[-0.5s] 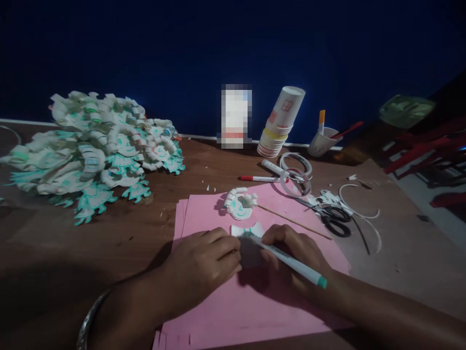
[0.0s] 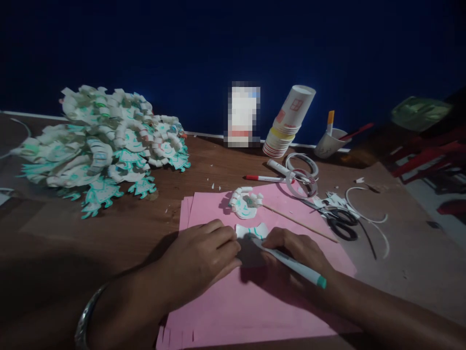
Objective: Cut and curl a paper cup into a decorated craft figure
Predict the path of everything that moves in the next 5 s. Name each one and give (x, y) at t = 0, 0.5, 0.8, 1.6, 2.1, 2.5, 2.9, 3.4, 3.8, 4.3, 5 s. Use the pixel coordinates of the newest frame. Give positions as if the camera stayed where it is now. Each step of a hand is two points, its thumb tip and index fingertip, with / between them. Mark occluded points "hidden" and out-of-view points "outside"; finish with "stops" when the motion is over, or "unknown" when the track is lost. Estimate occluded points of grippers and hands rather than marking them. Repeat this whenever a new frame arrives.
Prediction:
white marker with teal end: (293, 264) (288, 262) (289, 262) (288, 262) (290, 263) (291, 266) (292, 269) (293, 270) (293, 271) (294, 271) (305, 267)
left hand: (239, 260)/(235, 257) (239, 258)/(235, 257) (239, 258)/(234, 258) (238, 256)/(234, 259) (238, 257)/(234, 260) (238, 256)/(235, 259) (239, 259)/(233, 259) (239, 257)/(232, 260) (237, 258)/(232, 258) (236, 258)/(232, 259) (232, 254)/(250, 250)
right hand: (266, 253)/(267, 253) (265, 251)/(264, 251) (264, 254)/(263, 251) (264, 253)/(263, 252) (265, 257)/(264, 256) (263, 260)/(263, 257) (264, 265)/(264, 263) (264, 269)/(265, 267) (264, 271)/(264, 266) (265, 268)/(265, 267) (276, 262)/(282, 268)

